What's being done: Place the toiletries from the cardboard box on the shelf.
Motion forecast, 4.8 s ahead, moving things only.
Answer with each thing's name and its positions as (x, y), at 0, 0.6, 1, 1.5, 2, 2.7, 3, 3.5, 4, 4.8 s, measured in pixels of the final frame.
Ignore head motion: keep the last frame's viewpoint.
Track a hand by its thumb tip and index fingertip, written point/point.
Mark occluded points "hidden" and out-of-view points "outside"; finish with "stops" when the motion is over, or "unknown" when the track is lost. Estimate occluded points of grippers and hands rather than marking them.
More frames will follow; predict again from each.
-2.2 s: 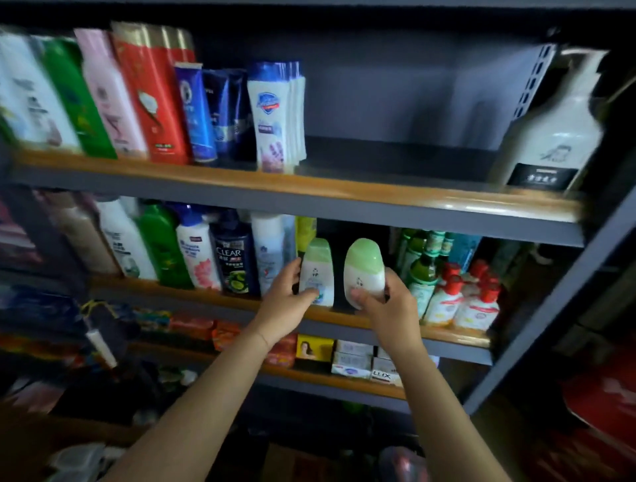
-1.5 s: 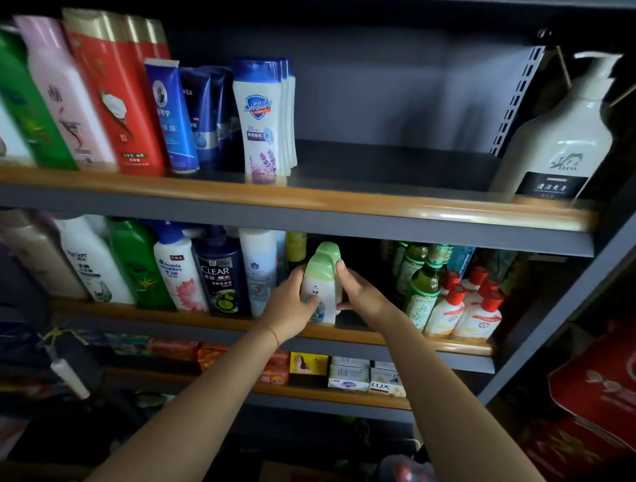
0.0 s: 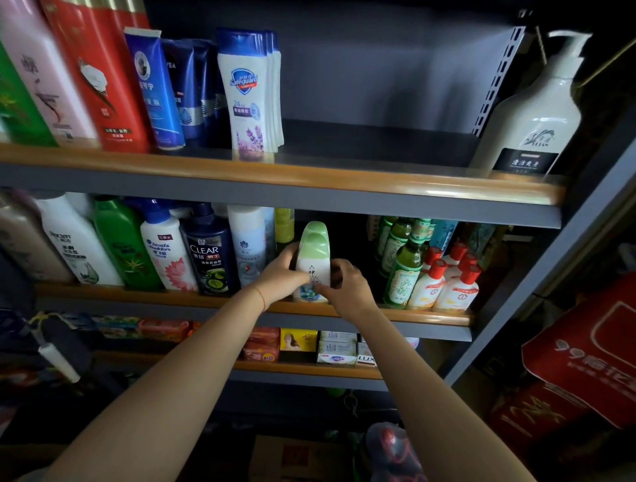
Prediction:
white bottle with green cap: (313, 266) (326, 268) (324, 272) (324, 272) (324, 272) (324, 272) (324, 272) (324, 272) (324, 272) (346, 270)
white bottle with green cap: (317, 234) (332, 234) (331, 237) (331, 237) (331, 237) (331, 237) (331, 237) (331, 237) (331, 237) (352, 234)
pink floral LUX bottle: hidden hidden hidden outside outside outside outside (237, 286) (277, 282) (291, 269)
left hand: (309, 278)/(304, 242) (324, 282)/(317, 246) (236, 323)/(247, 325) outside outside outside outside (258, 308)/(233, 272) (295, 280)/(281, 262) (304, 276)/(294, 251)
right hand: (314, 285)/(330, 263) (327, 286)/(343, 262) (272, 330)/(277, 340) outside outside outside outside (234, 332)/(233, 288) (322, 271)/(355, 247) (326, 257)/(347, 240)

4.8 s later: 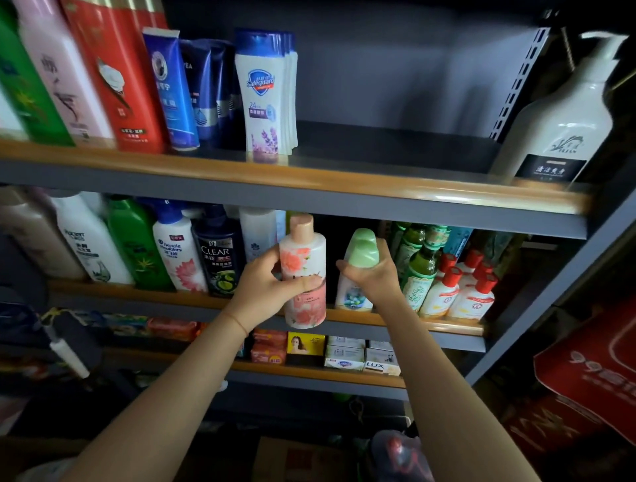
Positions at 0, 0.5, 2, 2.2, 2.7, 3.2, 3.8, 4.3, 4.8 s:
pink floral LUX bottle: (303, 273) (319, 277) (307, 250) (298, 252) stops
pink floral LUX bottle: outside outside outside outside outside outside outside outside (182, 304)
left hand: (316, 280)/(306, 255) (329, 298)/(319, 262) (309, 274)/(311, 253) (241, 316)/(253, 310) outside outside outside outside (163, 267)/(188, 264)
right hand: (338, 262)/(359, 244) (342, 261)/(364, 242) (316, 285)/(311, 267) (280, 314)/(265, 316) outside outside outside outside (177, 353)/(179, 319)

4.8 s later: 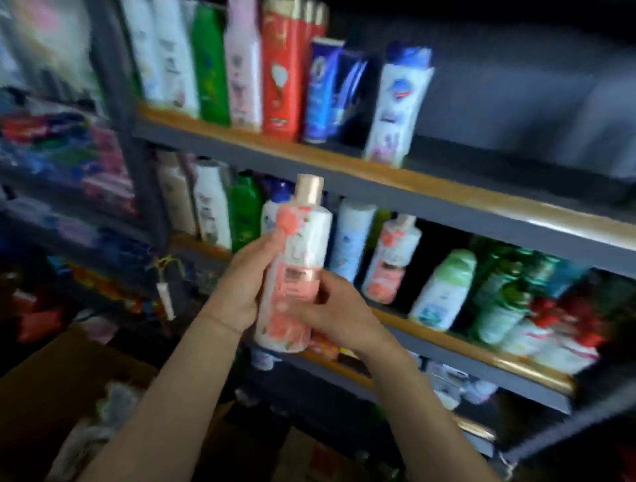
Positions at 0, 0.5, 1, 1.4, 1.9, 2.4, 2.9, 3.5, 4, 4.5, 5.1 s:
pink floral LUX bottle: (392, 259) (392, 259) (392, 259) (403, 231) (398, 225) (402, 233) stops
pink floral LUX bottle: (294, 268) (418, 281) (407, 275) (396, 274) (396, 261) (411, 272) stops
white pump bottle with black label: (125, 450) (125, 450) (125, 450) (125, 450) (125, 450) (125, 450) (125, 450) (122, 454) (114, 475) (97, 412) (388, 139)
left hand: (291, 232)/(305, 236) (360, 292)/(377, 279) (359, 306)/(371, 300) (365, 303)/(371, 282) (383, 295)/(394, 275) (318, 299)/(329, 295) (94, 458)/(100, 457) outside/(55, 476) outside/(58, 478) (79, 402)/(86, 411) (390, 160)/(379, 127)
right hand: (281, 308)/(285, 281) (386, 293)/(404, 281) (385, 294)/(402, 274) (377, 295)/(394, 273) (389, 283)/(404, 275) (361, 294)/(360, 295) (149, 401)/(147, 408) (125, 454)/(139, 448) outside/(122, 469) (89, 415)/(96, 406) (378, 171)/(384, 128)

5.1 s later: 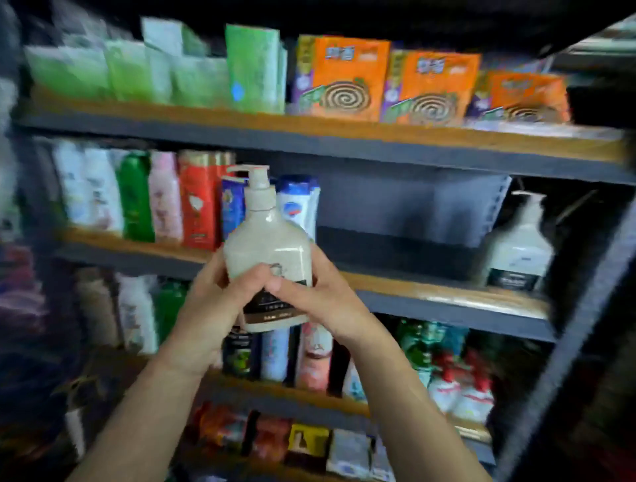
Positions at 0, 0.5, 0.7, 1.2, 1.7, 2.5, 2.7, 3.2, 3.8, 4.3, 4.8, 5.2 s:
white pump bottle with black label: (268, 260) (426, 232) (441, 236) (451, 241) (474, 242) (483, 233) stops
white bottle with cream cap: outside outside outside outside outside outside outside outside outside outside outside (210, 421)
left hand: (266, 279)/(265, 250) (432, 263)/(422, 208) (453, 256)/(436, 215) (475, 243)/(452, 213) (498, 205)/(474, 216) (409, 250)/(425, 260) (232, 354)/(247, 360) outside outside outside outside (224, 390)/(228, 391)
right hand: (263, 285)/(271, 248) (437, 260)/(465, 214) (527, 262)/(544, 234) (499, 268)/(509, 237) (497, 272)/(508, 241) (445, 292)/(438, 280) (274, 350)/(266, 352) outside outside outside outside (196, 443)/(204, 412)

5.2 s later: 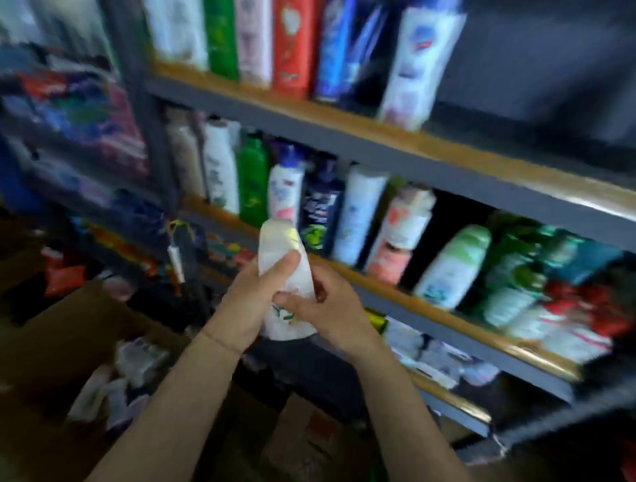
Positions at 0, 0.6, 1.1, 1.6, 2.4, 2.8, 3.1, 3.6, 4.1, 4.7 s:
white bottle with green cap: (450, 270) (450, 270) (462, 275) (467, 265) (484, 232) (484, 232) (484, 232) (490, 225) hidden hidden
white bottle with green cap: (478, 235) (478, 235) (489, 247) (487, 241) (487, 223) (487, 223) (487, 223) (492, 220) hidden hidden
white bottle with cream cap: (285, 280) (495, 313) (503, 314) (490, 295) (451, 271) (449, 270) (451, 265) (461, 258) (451, 265) (451, 265)
left hand: (304, 253)/(306, 257) (489, 275)/(491, 241) (447, 274)/(498, 239) (466, 251)/(511, 219) (454, 260)/(440, 250) (440, 241)/(439, 261) (453, 241)/(454, 255) (471, 255)/(485, 257) (211, 333)/(219, 334) (86, 398)/(74, 389)
right hand: (273, 295)/(281, 270) (490, 331)/(504, 311) (497, 325)/(515, 312) (484, 302)/(502, 289) (461, 289)/(482, 278) (478, 285)/(478, 277) (485, 280)/(476, 275) (488, 275)/(479, 266) (251, 321)/(244, 329) (141, 371)/(140, 371)

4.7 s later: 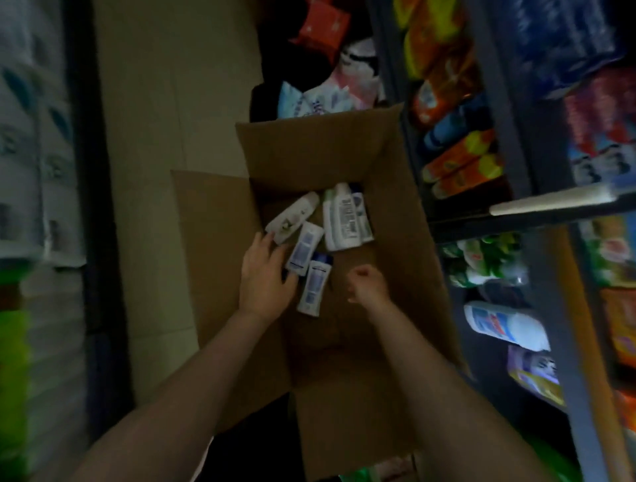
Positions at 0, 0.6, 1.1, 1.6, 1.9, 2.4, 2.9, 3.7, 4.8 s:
white bottle with cream cap: (345, 216) (340, 215) (301, 232) outside hidden hidden hidden hidden hidden
left hand: (293, 269)/(286, 240) (293, 247)/(285, 230) (320, 217)/(296, 193) outside unknown
right hand: (347, 274)/(347, 273) (321, 232)/(343, 233) (316, 251)/(316, 224) outside unknown

